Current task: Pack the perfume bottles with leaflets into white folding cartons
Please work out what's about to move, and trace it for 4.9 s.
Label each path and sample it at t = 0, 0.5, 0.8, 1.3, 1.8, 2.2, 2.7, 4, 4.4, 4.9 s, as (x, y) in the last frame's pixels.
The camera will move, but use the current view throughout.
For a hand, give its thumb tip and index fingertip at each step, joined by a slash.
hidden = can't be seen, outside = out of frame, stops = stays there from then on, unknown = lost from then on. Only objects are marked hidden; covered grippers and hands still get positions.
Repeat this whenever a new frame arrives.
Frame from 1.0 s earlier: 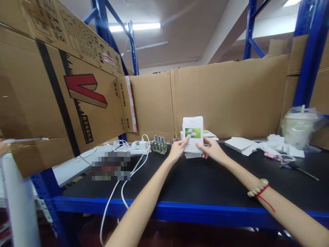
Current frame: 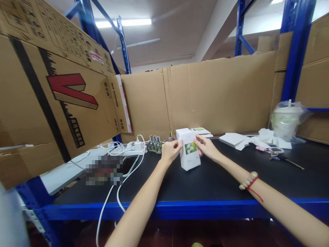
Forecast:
white carton with green flower picture: (189, 152) (193, 155) (192, 151) (190, 149) (190, 147) (188, 146) (204, 134) (189, 139) (213, 134) (212, 132)
left hand: (181, 141)/(177, 153) (185, 141)/(183, 153) (177, 139)/(181, 151) (169, 146)/(170, 146) (168, 144)/(169, 146) (178, 155)/(177, 149) (178, 154)/(177, 150) (173, 143)/(170, 135) (173, 144)/(170, 136) (171, 147)/(168, 138)
right hand: (191, 140)/(188, 136) (186, 159)/(182, 144) (189, 155)/(189, 151) (194, 148)/(188, 141) (196, 145)/(192, 137) (192, 147)/(189, 144) (196, 135)/(192, 141) (195, 134)/(190, 137) (204, 130)/(200, 133) (214, 130)/(208, 132)

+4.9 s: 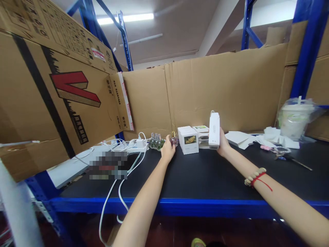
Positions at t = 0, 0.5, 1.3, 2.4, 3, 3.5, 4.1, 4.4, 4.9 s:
white carton with green flower picture: (214, 130) (215, 130) (205, 136) (202, 140) stops
green perfume bottle with silver cap: (160, 143) (161, 142) (162, 141) (162, 142) (164, 143) (173, 150) (175, 150) stops
left hand: (172, 145)/(169, 136) (157, 138)/(158, 134) (163, 146)/(161, 141) (164, 144)/(160, 138) (167, 140)/(166, 144) (172, 143)/(173, 138) unknown
right hand: (216, 128)/(210, 129) (215, 128)/(208, 128) (213, 126)/(201, 128) (206, 129)/(198, 135) stops

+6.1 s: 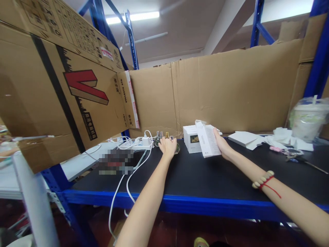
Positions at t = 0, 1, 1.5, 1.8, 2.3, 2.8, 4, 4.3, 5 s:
white carton with green flower picture: (208, 140) (200, 141) (200, 142) (198, 144) (196, 144) (193, 147) (189, 151) stops
green perfume bottle with silver cap: (175, 147) (175, 144) (176, 144) (177, 144) (174, 130) (183, 126) (185, 137) (186, 137) hidden
left hand: (172, 140)/(172, 143) (180, 145)/(175, 145) (180, 146)/(175, 143) (181, 148)/(177, 144) (173, 124)/(173, 128) (175, 116)/(180, 123) (189, 132)/(186, 141) (190, 133)/(186, 141) (196, 135)/(191, 143)
right hand: (212, 130)/(204, 135) (204, 128)/(205, 139) (203, 130)/(205, 140) (201, 134)/(204, 139) (196, 139)/(201, 140) (191, 147)/(194, 145) (189, 151)/(190, 148) (189, 152)/(189, 147) (191, 150)/(192, 142)

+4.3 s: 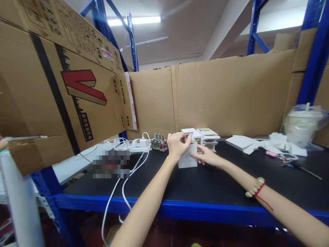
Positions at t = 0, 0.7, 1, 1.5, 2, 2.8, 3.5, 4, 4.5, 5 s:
left hand: (189, 136)/(185, 144) (194, 138)/(190, 147) (193, 138)/(191, 148) (191, 137)/(191, 144) (190, 137)/(190, 144) (173, 136)/(180, 136) (180, 134)/(184, 142) (167, 136)/(176, 139) (166, 134)/(176, 137) (183, 135)/(184, 142)
right hand: (187, 155)/(187, 150) (189, 153)/(190, 145) (190, 154)/(191, 143) (190, 153)/(191, 134) (191, 151)/(187, 140) (193, 151)/(189, 143) (195, 147)/(196, 140) (201, 142)/(196, 134) (196, 146)/(193, 136) (197, 141)/(195, 136)

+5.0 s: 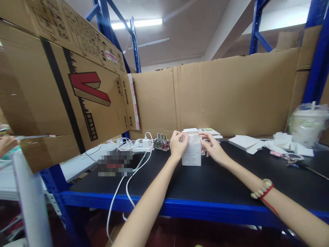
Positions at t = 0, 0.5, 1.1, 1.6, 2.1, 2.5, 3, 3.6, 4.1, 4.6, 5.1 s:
left hand: (185, 134)/(186, 141) (184, 141)/(189, 140) (180, 135)/(186, 141) (185, 135)/(192, 142) (193, 139)/(194, 141) (196, 143)/(197, 142) (194, 149)/(198, 144) (194, 147)/(196, 146) (198, 141)/(195, 143) (197, 141)/(195, 142) (194, 140)/(195, 140)
right hand: (200, 140)/(197, 135) (199, 141)/(194, 137) (199, 140)/(196, 139) (197, 142)/(191, 142) (201, 142)/(201, 131) (200, 139)/(196, 138) stops

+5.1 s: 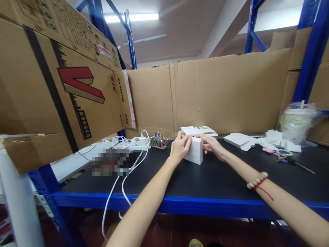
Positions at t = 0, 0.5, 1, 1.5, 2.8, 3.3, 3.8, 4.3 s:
left hand: (190, 138)/(191, 138) (190, 136)/(197, 140) (197, 147)/(189, 133) (194, 156)/(183, 136) (193, 148)/(185, 139) (187, 140)/(185, 137) (182, 139)/(183, 137) (181, 137)/(182, 136)
right hand: (196, 137)/(192, 137) (192, 157)/(190, 142) (193, 151)/(202, 141) (195, 151)/(203, 146) (203, 137)/(201, 147) (205, 136)/(203, 145) (226, 137)/(223, 135) unknown

